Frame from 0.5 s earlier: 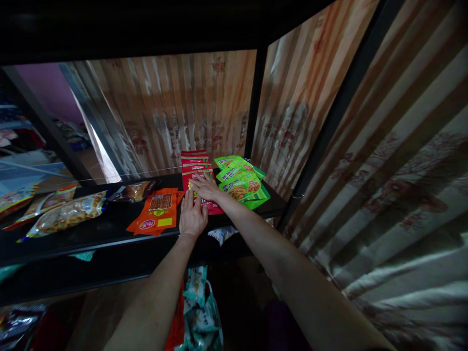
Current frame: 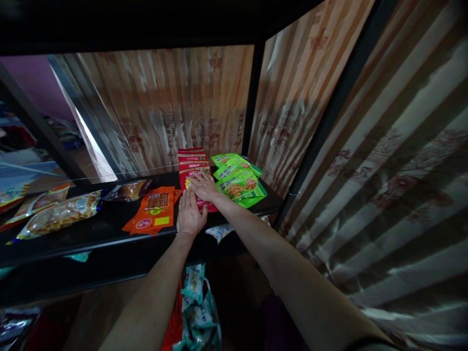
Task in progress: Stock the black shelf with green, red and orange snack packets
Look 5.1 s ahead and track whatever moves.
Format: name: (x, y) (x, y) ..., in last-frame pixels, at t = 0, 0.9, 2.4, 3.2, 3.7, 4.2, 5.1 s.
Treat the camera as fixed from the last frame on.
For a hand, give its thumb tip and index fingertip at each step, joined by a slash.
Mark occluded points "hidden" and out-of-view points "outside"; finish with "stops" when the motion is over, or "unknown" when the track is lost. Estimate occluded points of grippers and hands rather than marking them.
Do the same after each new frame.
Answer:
left hand: (204, 206)/(193, 191) (203, 204)/(191, 190) (198, 202)/(193, 189) (191, 263)/(199, 244) outside outside/(147, 336) (145, 337)/(151, 309)
right hand: (189, 184)/(188, 178) (190, 184)/(187, 177) (202, 194)/(199, 184) (207, 276)/(195, 268) outside outside (182, 324)/(174, 314)

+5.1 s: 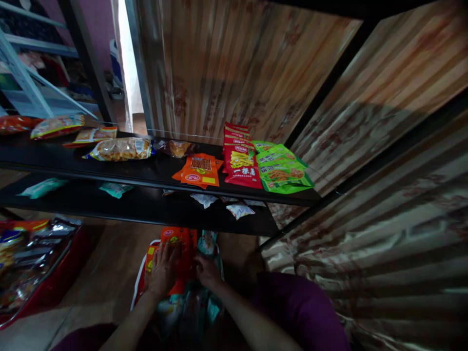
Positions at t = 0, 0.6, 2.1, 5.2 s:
left hand: (170, 267)/(175, 250) (170, 266)/(177, 249) (205, 277)/(209, 261) (183, 213)/(192, 209)
right hand: (199, 268)/(192, 259) (200, 278)/(193, 269) (210, 257)/(202, 255) (199, 227)/(192, 220)

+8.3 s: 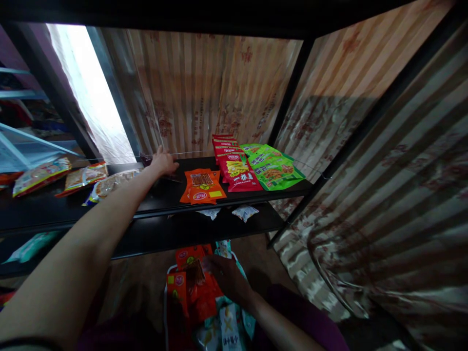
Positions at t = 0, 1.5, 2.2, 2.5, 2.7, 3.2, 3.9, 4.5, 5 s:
orange spicy-strip snack packet: (204, 185) (200, 187) (193, 181) (193, 197) (193, 220) (187, 267) (195, 278) (210, 304) (200, 302)
right hand: (209, 262)/(201, 267) (212, 194)/(213, 184) (212, 195)/(212, 180) (218, 212)/(214, 193) (219, 238)/(216, 213) (223, 295)/(220, 257) (229, 274)/(222, 256) (224, 259)/(211, 254) (206, 242)/(195, 223)

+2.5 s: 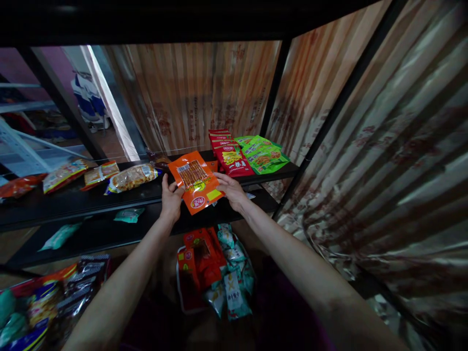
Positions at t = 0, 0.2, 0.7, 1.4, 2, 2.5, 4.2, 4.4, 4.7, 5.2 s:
orange spicy-strip snack packet: (195, 180) (197, 195) (195, 223) (201, 232) (213, 248) (206, 249) (203, 235) (206, 235) (209, 239) (210, 241)
left hand: (185, 187)/(166, 174) (184, 200)/(173, 186) (181, 229)/(178, 217) (173, 233)/(173, 229) (187, 267)/(190, 260) (194, 273)/(195, 270) (197, 261)/(197, 254) unknown
right hand: (216, 190)/(212, 176) (218, 207)/(215, 191) (222, 244)/(219, 221) (226, 231)/(221, 220) (222, 222)/(212, 219) (208, 211)/(198, 198) (217, 230)/(217, 222) (218, 230)/(218, 223) (221, 231)/(220, 227) (222, 230)/(221, 225)

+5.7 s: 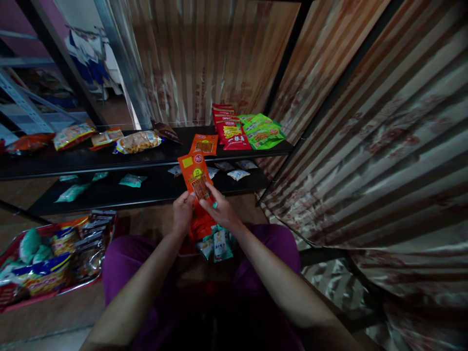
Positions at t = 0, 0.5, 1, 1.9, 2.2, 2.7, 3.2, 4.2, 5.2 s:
orange spicy-strip snack packet: (197, 177) (214, 184) (209, 191) (206, 191) (204, 196) (204, 195) (205, 182) (208, 173) (193, 165)
left hand: (196, 194)/(199, 192) (204, 201)/(205, 196) (192, 182)/(193, 181) (193, 189)/(190, 188) (192, 189)/(190, 188) (190, 190)/(189, 188) (192, 196)/(193, 193) (196, 197)/(196, 192) (188, 174)/(189, 174)
right hand: (203, 201)/(205, 184) (223, 193)/(220, 188) (221, 200)/(217, 195) (219, 200)/(216, 195) (220, 195)/(216, 192) (218, 181)/(219, 181) (220, 170)/(222, 169) (221, 160)/(223, 159) (214, 172)/(212, 173)

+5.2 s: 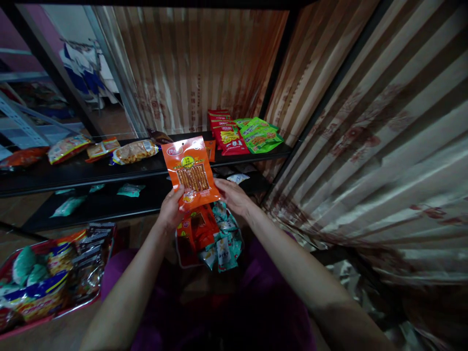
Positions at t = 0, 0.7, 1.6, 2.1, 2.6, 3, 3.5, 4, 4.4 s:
orange spicy-strip snack packet: (192, 174) (196, 179) (195, 131) (189, 119) (193, 126) (194, 124) (198, 129) stops
left hand: (186, 184)/(187, 183) (192, 189)/(193, 187) (192, 136)/(192, 134) (186, 123)/(186, 120) (190, 131)/(191, 128) (191, 128)/(192, 126) (195, 133)/(195, 131) (197, 133)/(194, 134) (197, 137)/(194, 137)
right hand: (214, 180)/(211, 181) (212, 196)/(210, 195) (206, 142)/(208, 135) (197, 151)/(197, 149) (199, 144)/(197, 148) (203, 137)/(203, 133) (200, 145)/(200, 143) stops

